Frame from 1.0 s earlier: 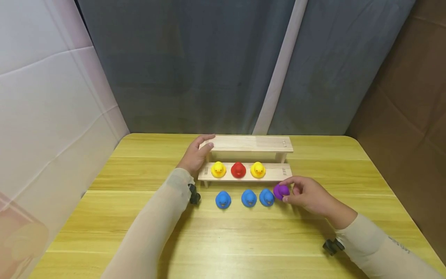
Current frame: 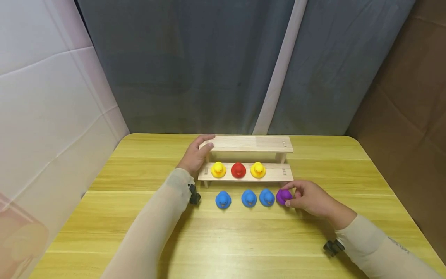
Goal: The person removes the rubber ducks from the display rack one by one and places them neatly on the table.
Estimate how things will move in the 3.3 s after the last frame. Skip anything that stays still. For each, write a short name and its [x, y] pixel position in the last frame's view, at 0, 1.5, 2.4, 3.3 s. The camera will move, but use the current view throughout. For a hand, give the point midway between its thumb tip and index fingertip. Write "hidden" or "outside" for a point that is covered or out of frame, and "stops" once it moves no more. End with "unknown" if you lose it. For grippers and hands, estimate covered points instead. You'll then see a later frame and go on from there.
right hand: [272, 197] [271, 192] [258, 172] [249, 168]

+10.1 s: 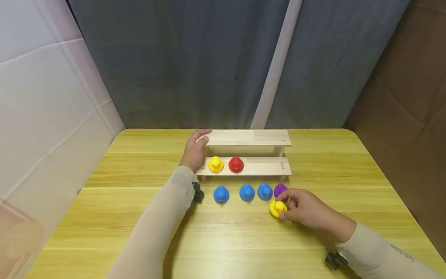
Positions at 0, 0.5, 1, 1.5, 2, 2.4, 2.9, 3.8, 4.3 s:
right hand: [267, 209] [265, 211] [266, 213] [266, 213] [264, 197] [258, 178] [246, 170] [230, 162] [226, 165]

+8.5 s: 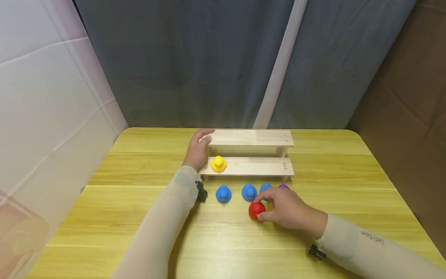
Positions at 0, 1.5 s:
right hand: [246, 211] [236, 178]

